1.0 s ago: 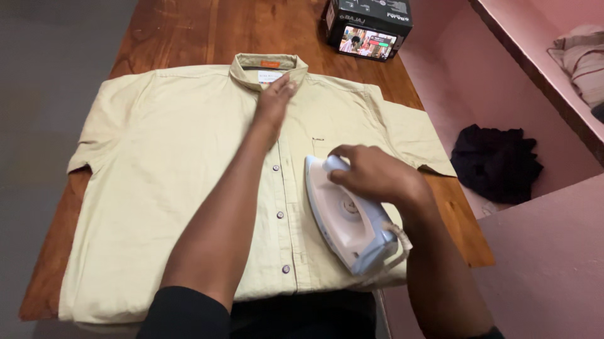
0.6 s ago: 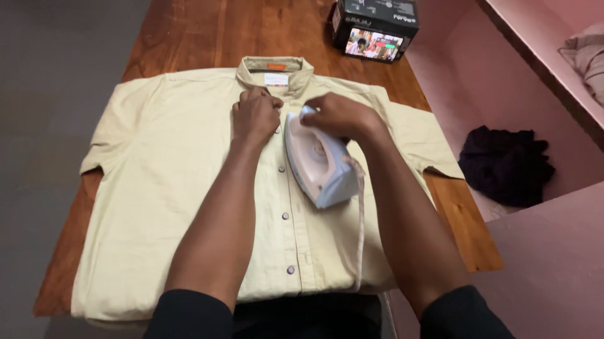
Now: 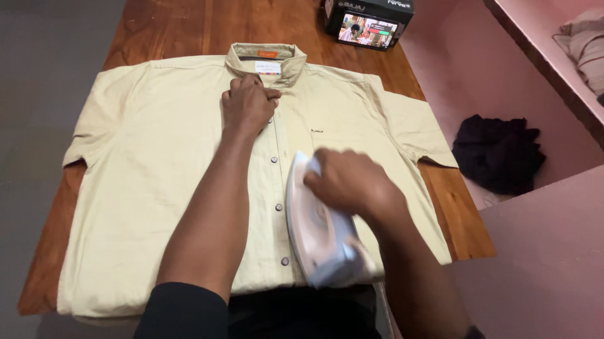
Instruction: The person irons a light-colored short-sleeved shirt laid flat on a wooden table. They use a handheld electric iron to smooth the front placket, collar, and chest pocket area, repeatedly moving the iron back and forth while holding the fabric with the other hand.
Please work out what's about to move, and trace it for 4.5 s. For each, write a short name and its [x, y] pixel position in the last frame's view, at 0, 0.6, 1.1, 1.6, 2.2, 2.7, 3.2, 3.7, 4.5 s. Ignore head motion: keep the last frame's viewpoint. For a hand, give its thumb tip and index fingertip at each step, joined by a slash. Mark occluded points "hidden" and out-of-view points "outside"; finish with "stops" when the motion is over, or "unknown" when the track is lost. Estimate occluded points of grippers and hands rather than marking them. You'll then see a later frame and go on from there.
blue and white electric iron: [323, 221] [346, 228] [341, 206] [425, 229] [345, 237] [373, 218] [308, 132] [299, 102] [307, 95]
left hand: [275, 103]/[278, 97] [295, 100]/[295, 93] [305, 217]/[295, 184] [305, 220]/[295, 188] [293, 235]/[288, 199] [283, 178]/[278, 154] [273, 131]/[271, 111] [272, 133]/[270, 112] [283, 112]/[279, 93]
right hand: [309, 176]/[322, 171] [332, 176]/[340, 164] [331, 176]/[342, 135] [420, 209]/[423, 174] [337, 213]/[342, 166] [367, 192]/[378, 156] [302, 100]/[307, 80] [306, 66]/[310, 66] [302, 60]/[304, 65]

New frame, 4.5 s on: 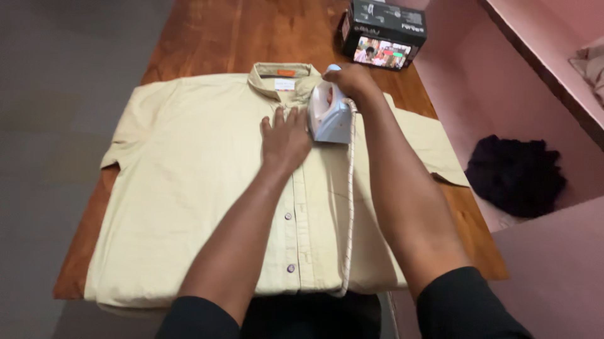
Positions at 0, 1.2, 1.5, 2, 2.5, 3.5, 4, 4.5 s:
blue and white electric iron: [330, 108] [370, 101] [393, 89] [375, 124] [375, 120] [237, 133] [200, 115] [223, 143]
left hand: [306, 125]/[304, 106] [310, 129]/[307, 110] [311, 129]/[307, 110] [310, 133]/[311, 114] [310, 132]/[310, 115] [248, 104]/[246, 109] [202, 79]/[201, 90] [231, 107]/[222, 112]
right hand: [327, 75]/[329, 80] [368, 69]/[380, 56] [398, 55]/[407, 41] [368, 98]/[374, 87] [370, 96]/[378, 90] [267, 124]/[270, 102] stops

